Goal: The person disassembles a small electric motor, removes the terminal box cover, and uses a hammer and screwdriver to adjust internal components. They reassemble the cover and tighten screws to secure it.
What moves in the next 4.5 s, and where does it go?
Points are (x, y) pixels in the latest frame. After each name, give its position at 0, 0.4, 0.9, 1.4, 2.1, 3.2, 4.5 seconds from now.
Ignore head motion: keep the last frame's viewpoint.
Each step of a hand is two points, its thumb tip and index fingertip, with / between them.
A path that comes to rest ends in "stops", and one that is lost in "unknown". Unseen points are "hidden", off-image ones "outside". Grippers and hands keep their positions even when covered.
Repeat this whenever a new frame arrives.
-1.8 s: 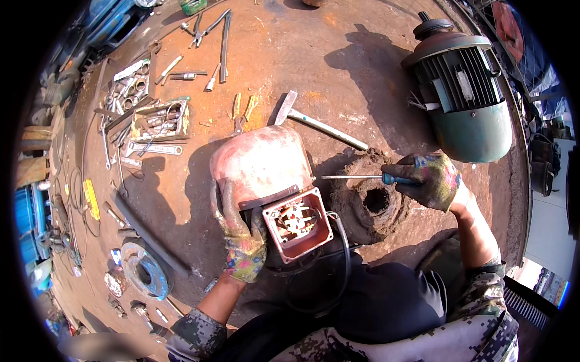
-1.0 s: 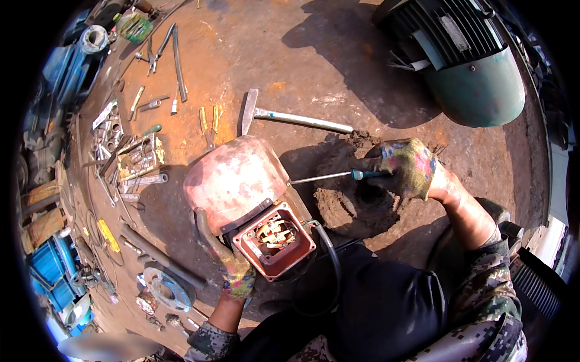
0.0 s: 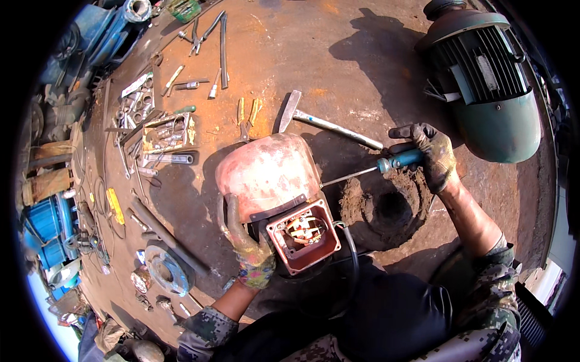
teal-handled screwdriver: (381, 167) (389, 162) (396, 160) (397, 160) (388, 177) (387, 174) (148, 277)
left hand: (264, 219)/(232, 196) (274, 218)/(242, 193) (288, 215)/(250, 188) (290, 215)/(251, 187) (275, 226)/(228, 201) (278, 231)/(224, 204) (284, 212)/(240, 191)
right hand: (410, 129)/(397, 140) (410, 161)/(410, 138) (415, 141)/(406, 127) (414, 147)/(411, 150) (400, 183)/(384, 163) (396, 181)/(388, 169) (96, 273)/(114, 234)

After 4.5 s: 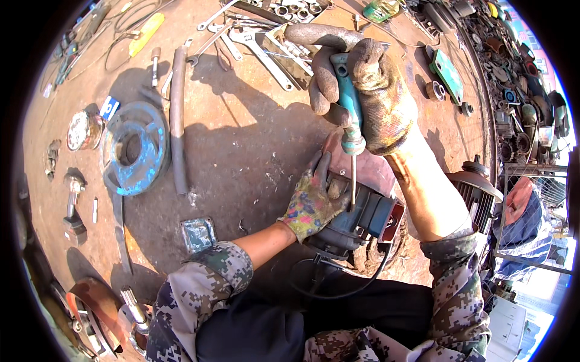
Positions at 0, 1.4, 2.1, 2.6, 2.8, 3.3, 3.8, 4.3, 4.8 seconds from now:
teal-handled screwdriver: (353, 140) (306, 149) (304, 128) (298, 147) (272, 150) (272, 166) (345, 86) (330, 104) (319, 128)
left hand: (348, 198)/(328, 154) (343, 203)/(344, 185) (347, 202)/(335, 167) (342, 201)/(348, 186) (341, 205)/(346, 193) (347, 220)/(346, 199) (349, 196)/(342, 163) (350, 196)/(341, 167) (351, 204)/(348, 174)
right hand: (389, 50)/(299, 43) (304, 175)/(269, 140) (304, 153)/(273, 107) (296, 174)/(274, 152) (283, 185)/(244, 179) (261, 193)/(246, 169) (318, 83)/(312, 78) (302, 95)/(289, 122) (288, 121)/(278, 115)

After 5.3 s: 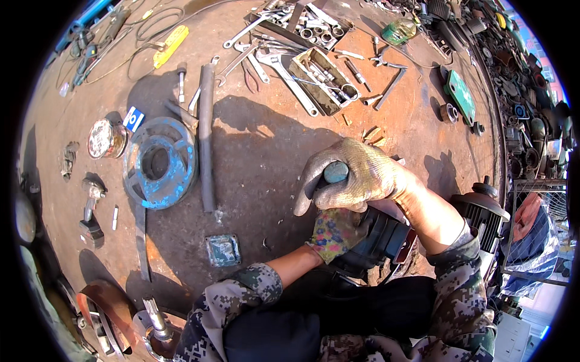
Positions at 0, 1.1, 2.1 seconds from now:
teal-handled screwdriver: (335, 173) (455, 165) (447, 187)
square blue-green terminal box cover: (223, 250) (243, 242) (454, 192)
left hand: (369, 221)/(362, 203) (235, 251)/(230, 226) (432, 156)/(420, 146)
right hand: (315, 197)/(305, 191) (485, 134)/(461, 112) (439, 190)/(436, 177)

